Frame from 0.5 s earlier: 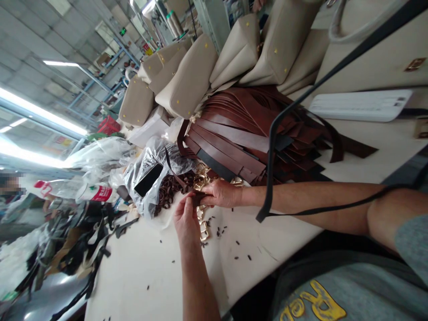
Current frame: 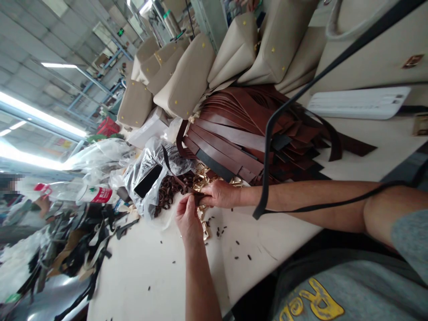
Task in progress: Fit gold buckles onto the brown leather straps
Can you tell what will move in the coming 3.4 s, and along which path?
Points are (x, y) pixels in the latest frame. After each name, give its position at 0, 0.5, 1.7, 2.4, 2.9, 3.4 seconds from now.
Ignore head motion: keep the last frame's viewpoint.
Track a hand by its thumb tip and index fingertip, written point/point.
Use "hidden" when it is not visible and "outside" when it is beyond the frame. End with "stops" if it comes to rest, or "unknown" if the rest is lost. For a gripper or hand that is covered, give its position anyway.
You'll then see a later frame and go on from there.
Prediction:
brown leather strap: (179, 181) (178, 180) (186, 180) (170, 186) (151, 206) (171, 190)
left hand: (191, 197)/(192, 198) (194, 198)/(194, 192) (198, 200)/(199, 202) (196, 199)/(189, 187) (179, 202)/(186, 193) (191, 197)/(196, 188)
right hand: (199, 204)/(207, 204) (199, 198)/(205, 201) (199, 198)/(204, 197) (201, 200)/(200, 202) stops

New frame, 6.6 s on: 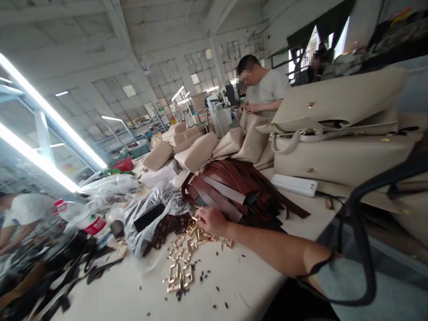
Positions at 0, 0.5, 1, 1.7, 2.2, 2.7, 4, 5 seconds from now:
brown leather strap: hidden hidden hidden (199, 198) (198, 200) (179, 219) (198, 218) (230, 210)
right hand: (198, 224)/(196, 222) (207, 208)/(205, 209) (210, 217)/(204, 210) (214, 207)/(213, 208) (211, 214)/(210, 213) (198, 244)/(196, 245) (208, 195)/(207, 197) (188, 245)/(185, 233)

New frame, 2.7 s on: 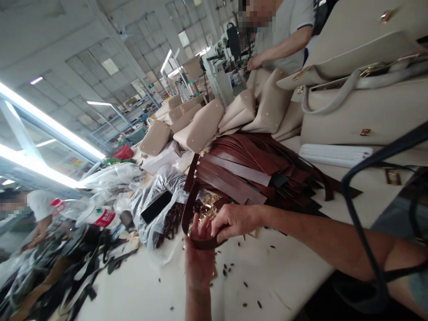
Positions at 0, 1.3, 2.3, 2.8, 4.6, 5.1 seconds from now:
brown leather strap: (189, 212) (213, 209) (249, 194) stops
left hand: (183, 235)/(195, 218) (171, 233)/(175, 229) (195, 231)/(198, 226) (190, 233)/(187, 226) (198, 238)/(202, 241) (188, 238)/(202, 244)
right hand: (217, 240)/(214, 240) (224, 182)/(222, 185) (204, 237)/(198, 224) (208, 232)/(206, 231) unknown

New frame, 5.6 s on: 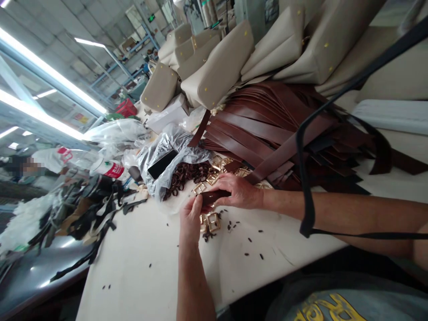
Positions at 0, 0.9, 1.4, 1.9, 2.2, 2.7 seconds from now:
small brown leather loop: hidden hidden hidden (181, 196) (185, 201) (196, 199)
left hand: (201, 195)/(208, 199) (233, 301)/(231, 279) (204, 173)/(200, 168) (182, 194)/(180, 198) (184, 199)/(184, 200) (197, 200)/(195, 205)
right hand: (213, 204)/(207, 193) (216, 207)/(219, 205) (216, 209)/(220, 206) (215, 207)/(217, 204) (213, 199)/(215, 200) (213, 195)/(215, 195)

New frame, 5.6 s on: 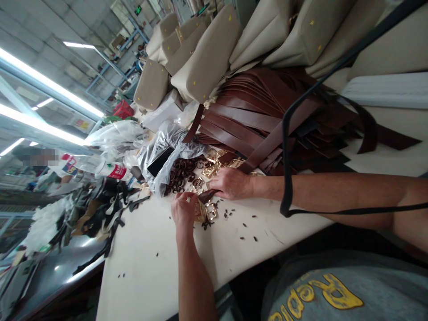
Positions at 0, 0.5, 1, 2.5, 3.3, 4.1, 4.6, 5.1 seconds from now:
brown leather strap: (262, 152) (263, 151) (264, 149) (271, 145) (276, 166) (280, 169) (283, 168) (285, 171)
gold buckle: hidden (184, 194) (184, 200) (202, 190) (210, 189) (212, 191) (210, 189) (209, 188)
left hand: (192, 196)/(194, 195) (185, 193)/(186, 195) (184, 197)/(185, 197) (207, 191)/(202, 191) (209, 189)/(206, 187) (212, 189)/(209, 187) (201, 186)/(200, 186) (205, 189)/(200, 188)

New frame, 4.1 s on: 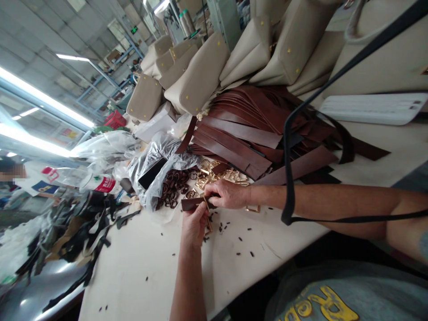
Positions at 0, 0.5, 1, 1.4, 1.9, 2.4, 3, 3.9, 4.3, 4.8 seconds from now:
brown leather strap: (271, 179) (274, 179) (276, 182) (277, 179) (278, 179) (279, 179) (236, 153) (201, 150) (199, 152) (192, 163)
gold buckle: (205, 203) (204, 202) (203, 200) (202, 201) (202, 208) (214, 225) (187, 206) (202, 198) (202, 193) (203, 187)
small brown leather loop: hidden hidden hidden hidden hidden (229, 211) (198, 188) (201, 181) (201, 179) (198, 177)
left hand: (205, 202)/(203, 200) (194, 199)/(193, 198) (199, 201)/(193, 200) (193, 202)/(194, 198) (198, 210)/(195, 202) (210, 228)/(206, 223) (188, 210)/(183, 206) (206, 204)/(202, 200) (210, 201)/(209, 196) (204, 199)/(204, 203)
right hand: (212, 199)/(208, 202) (211, 200)/(208, 201) (206, 202)/(214, 202) (204, 201)/(214, 200) (204, 209)/(215, 204) (205, 197)/(213, 198) (201, 191)/(205, 201) (205, 214)/(205, 208) (200, 203)/(206, 204) (204, 191)/(208, 197)

